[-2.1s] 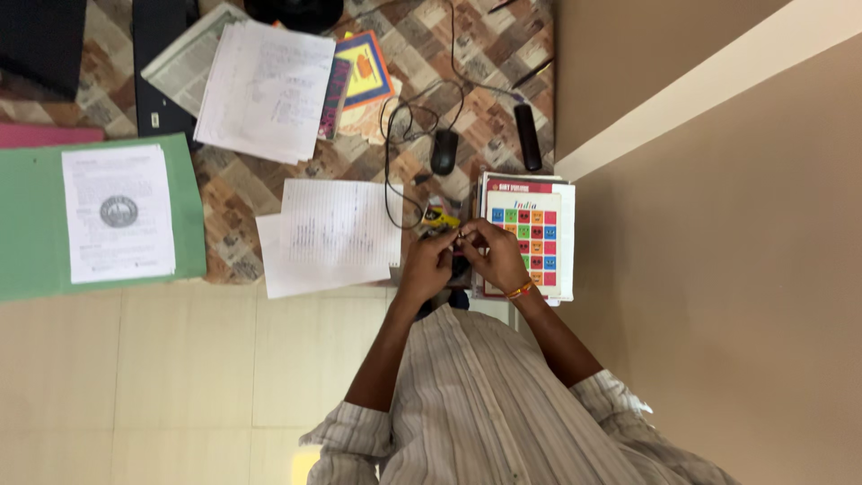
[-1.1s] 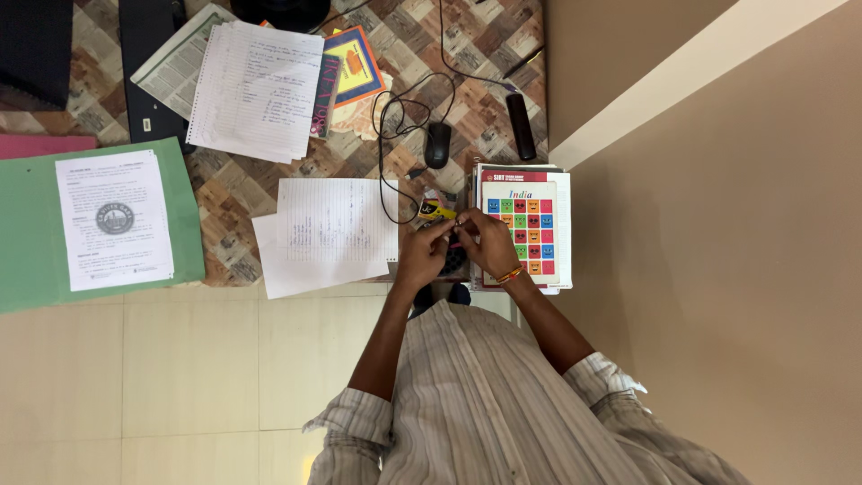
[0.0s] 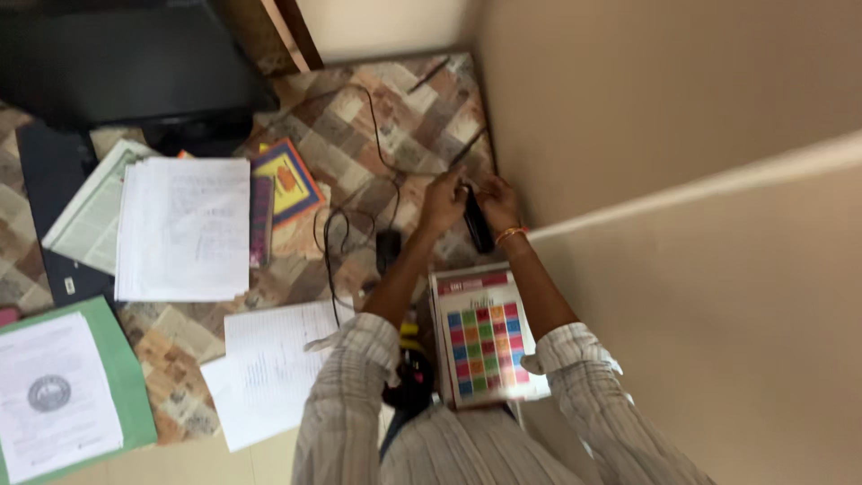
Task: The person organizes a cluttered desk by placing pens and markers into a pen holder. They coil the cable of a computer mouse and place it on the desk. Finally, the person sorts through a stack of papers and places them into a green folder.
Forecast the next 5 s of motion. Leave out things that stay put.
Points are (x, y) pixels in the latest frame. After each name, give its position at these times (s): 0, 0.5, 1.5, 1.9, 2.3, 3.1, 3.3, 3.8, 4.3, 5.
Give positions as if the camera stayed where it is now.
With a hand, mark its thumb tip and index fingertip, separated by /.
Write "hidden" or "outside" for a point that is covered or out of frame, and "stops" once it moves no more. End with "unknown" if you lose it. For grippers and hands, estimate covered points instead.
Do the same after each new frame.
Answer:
black pen with metal clip: (467, 147) (464, 144) (428, 353) (414, 376) (416, 374) hidden hidden hidden hidden hidden
left hand: (461, 193)/(463, 165) (466, 159)/(464, 151) (406, 375)/(414, 358) (393, 404)/(399, 383) (399, 409)/(404, 385) (396, 406)/(401, 379) (404, 387)/(405, 361) (421, 232)/(421, 208) (414, 103)/(409, 63) (428, 162)/(435, 142)
right hand: (481, 194)/(480, 180) (473, 163)/(472, 144) (421, 372)/(422, 357) (408, 396)/(408, 382) (413, 395)/(412, 382) (419, 396)/(418, 380) (417, 373)/(416, 358) (438, 224)/(435, 205) (446, 120)/(449, 97) (433, 155)/(424, 142)

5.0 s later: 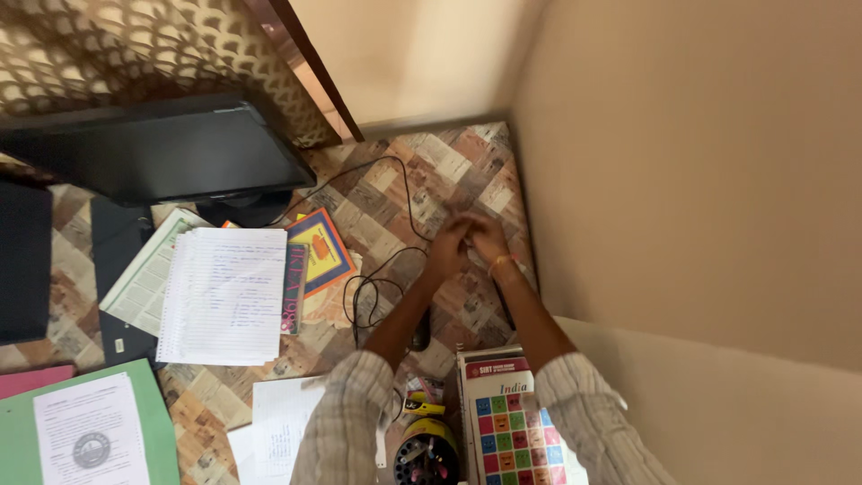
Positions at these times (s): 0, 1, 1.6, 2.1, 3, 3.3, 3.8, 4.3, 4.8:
dark red pen: hidden outside (437, 482) (441, 475) hidden hidden hidden hidden hidden
yellow and black pen holder: (426, 455) (426, 455) (426, 455) (426, 455) (426, 455) (426, 455) (458, 473) (466, 483) outside
left hand: (466, 240)/(473, 221) outside outside outside outside outside outside/(420, 471) outside/(433, 474) outside/(429, 468)
right hand: (472, 230)/(462, 217) outside outside outside outside outside outside/(482, 456) outside/(489, 462) (491, 484)/(486, 461)

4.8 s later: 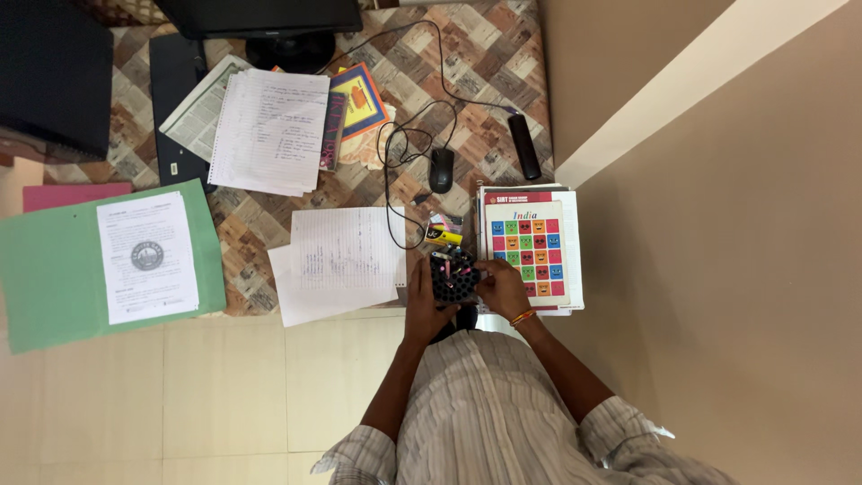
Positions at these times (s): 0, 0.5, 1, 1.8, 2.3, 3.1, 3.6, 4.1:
yellow and black pen holder: (453, 275) (439, 257) (439, 257) (439, 257) (439, 257) (441, 258) (432, 265) (468, 118)
long black case: (524, 147) (519, 138) (517, 145) (471, 158) (496, 171) (505, 164) stops
left hand: (458, 307)/(423, 256) (412, 254)/(407, 217) (425, 231)/(419, 198) (443, 184)/(432, 153) (475, 178)/(475, 162) (420, 279)/(413, 236) (426, 296)/(415, 239) (458, 154)/(446, 91)
right hand: (478, 286)/(476, 266) (524, 154)/(525, 152) (507, 154)/(524, 145) (485, 158)/(477, 131) (514, 166)/(507, 152) (473, 289)/(472, 246) (449, 292)/(453, 241) (483, 151)/(492, 92)

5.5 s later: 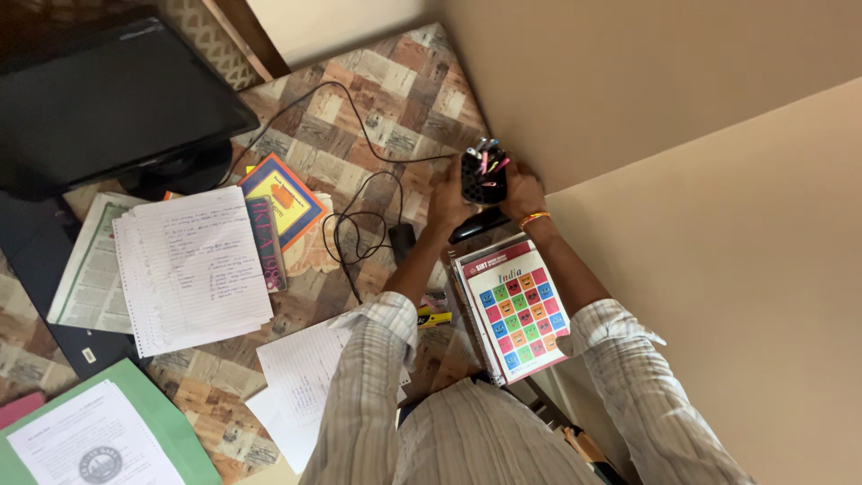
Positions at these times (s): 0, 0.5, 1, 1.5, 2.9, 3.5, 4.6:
yellow and black pen holder: (485, 176) (481, 181) (466, 178) stops
small yellow packet: (434, 313) (434, 313) (434, 313) (413, 314) (415, 272) (433, 199) (418, 186)
left hand: (475, 203)/(457, 151) (474, 216)/(448, 168) (428, 314)/(417, 291) (384, 398)/(374, 381) (406, 274)/(398, 262) (428, 191)/(422, 183) (423, 195)/(410, 171)
right hand: (503, 199)/(507, 158) (501, 205)/(519, 167) (440, 323)/(433, 308) (420, 340)/(406, 326) (439, 293)/(444, 267) (466, 274)/(467, 263) (494, 321)/(494, 310)

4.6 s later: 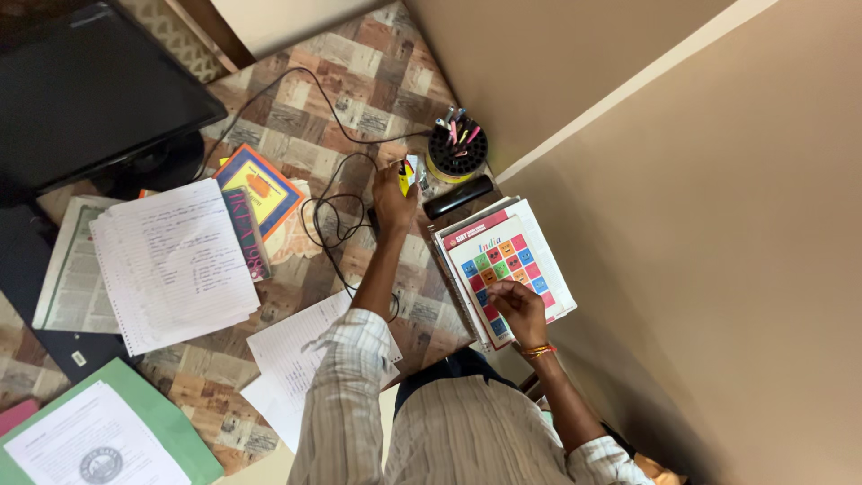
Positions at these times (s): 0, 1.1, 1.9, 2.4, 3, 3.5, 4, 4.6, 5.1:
small yellow packet: (408, 175) (387, 213) stops
black wired mouse: (383, 240) (383, 240) (351, 308) outside outside outside outside outside outside
left hand: (415, 185)/(400, 162) (355, 450)/(350, 431) (294, 421)/(293, 399) (351, 448)/(353, 421) outside outside outside outside outside
right hand: (494, 299)/(493, 289) (396, 272)/(387, 242) (365, 317)/(348, 306) outside outside outside outside/(428, 479) outside outside

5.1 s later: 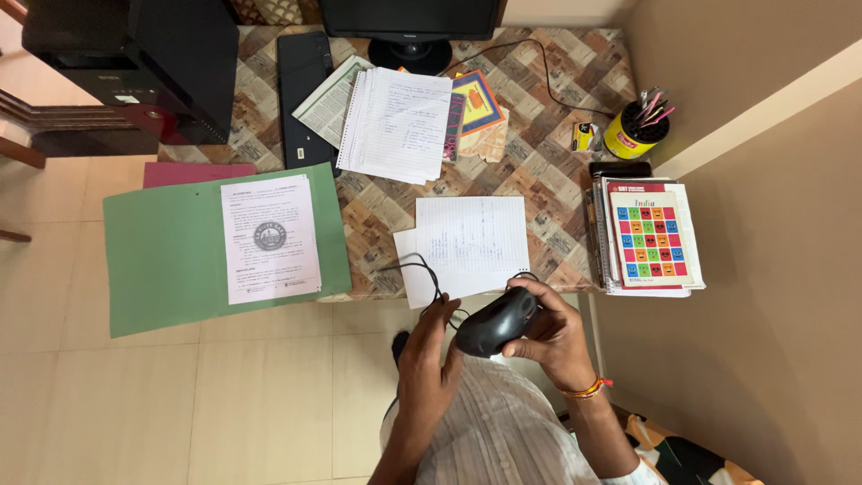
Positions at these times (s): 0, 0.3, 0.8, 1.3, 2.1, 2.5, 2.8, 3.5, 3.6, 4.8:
black wired mouse: (497, 322) (492, 321) (470, 344) (457, 349) (453, 364) (408, 338) (475, 403) (436, 325) (456, 329) (456, 274)
left hand: (461, 334)/(451, 301) (443, 333)/(432, 314) (486, 352)/(479, 342) (442, 364)/(471, 316) (467, 395)/(471, 345) (432, 368)/(420, 319) (474, 451)/(489, 400) (432, 316)/(440, 305) (455, 332)/(461, 320) (434, 270)/(469, 272)
right hand: (502, 354)/(512, 283) (497, 350)/(506, 284) (489, 371)/(477, 309) (454, 354)/(437, 328) (445, 334)/(447, 334) (474, 361)/(475, 353) (460, 308)/(459, 309) (464, 350)/(469, 337) (478, 341)/(485, 325) (447, 235)/(441, 231)

